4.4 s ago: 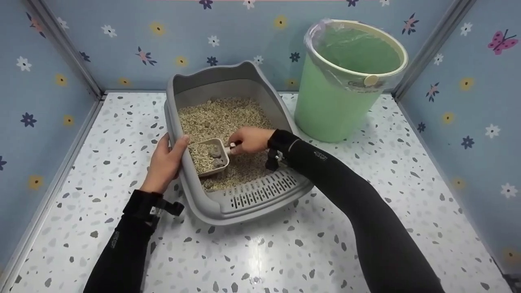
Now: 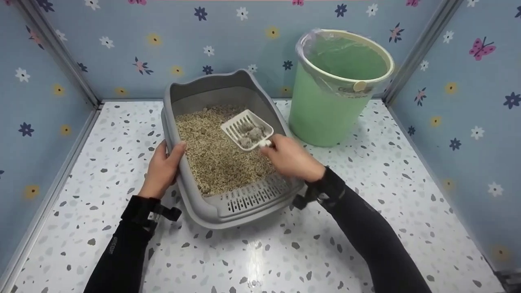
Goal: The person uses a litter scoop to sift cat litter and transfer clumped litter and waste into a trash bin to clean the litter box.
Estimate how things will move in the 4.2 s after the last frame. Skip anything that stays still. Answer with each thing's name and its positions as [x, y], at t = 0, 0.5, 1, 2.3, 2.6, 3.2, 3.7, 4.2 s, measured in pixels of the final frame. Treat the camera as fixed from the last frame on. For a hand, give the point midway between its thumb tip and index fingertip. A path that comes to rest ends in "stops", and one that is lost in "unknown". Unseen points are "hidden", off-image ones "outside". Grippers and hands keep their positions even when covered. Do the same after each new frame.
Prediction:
white slotted litter scoop: hidden hidden [256, 130] hidden [255, 146] [286, 98] [343, 53] [349, 56]
bunch of gray litter clumps: hidden hidden [255, 130] hidden [253, 147] [282, 99] [339, 54] [348, 54]

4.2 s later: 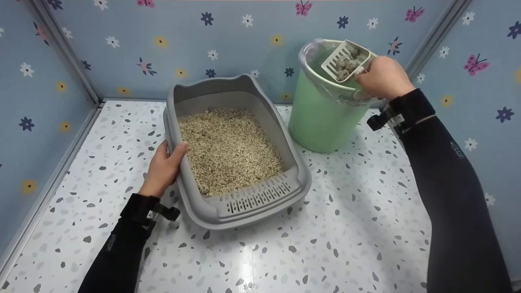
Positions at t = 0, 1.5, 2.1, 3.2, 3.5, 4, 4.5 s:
white slotted litter scoop: [350, 65] [261, 92] [236, 108] [204, 130] [211, 141] [228, 115] [225, 122]
right hand: [353, 79] [279, 96] [247, 106] [214, 124] [226, 135] [240, 111] [234, 115]

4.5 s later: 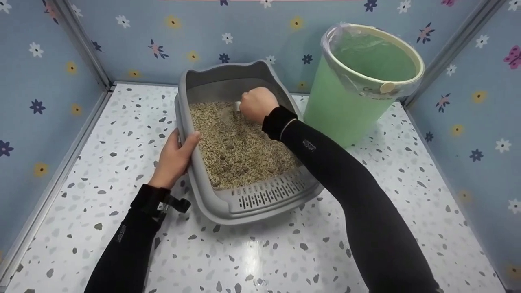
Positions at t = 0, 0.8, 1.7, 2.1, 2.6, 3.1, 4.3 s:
white slotted litter scoop: [239, 112] [240, 122] [256, 115] [271, 134] [263, 137] [263, 138] [237, 157]
right hand: [248, 104] [250, 106] [262, 103] [271, 115] [267, 123] [271, 122] [247, 149]

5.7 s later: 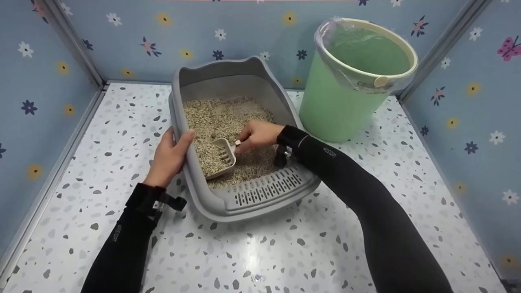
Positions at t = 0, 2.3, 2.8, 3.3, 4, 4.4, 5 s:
white slotted litter scoop: [222, 155] [252, 125] hidden hidden [277, 137] [285, 122] [374, 32]
right hand: [239, 144] [273, 137] unknown

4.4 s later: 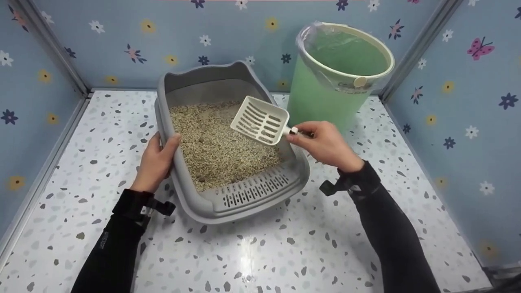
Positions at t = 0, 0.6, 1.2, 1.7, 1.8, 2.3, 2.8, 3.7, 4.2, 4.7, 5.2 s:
gray plastic litter box: [227, 144] [227, 144] [227, 144] [227, 144] [227, 145] [226, 144] [227, 144] [216, 148] [213, 148] [210, 153] [206, 153]
white slotted litter scoop: [267, 123] [346, 35] [345, 31] [244, 100] [234, 111] [226, 133] [227, 145] stops
left hand: [171, 131] [172, 132] [171, 130] [172, 131] [172, 131] [171, 132] [171, 132] [154, 146] [150, 176] [127, 168] [118, 163]
right hand: [282, 132] [353, 57] [356, 51] [259, 112] [249, 122] [237, 141] [260, 122] [267, 158] [260, 129] [272, 121] [278, 126]

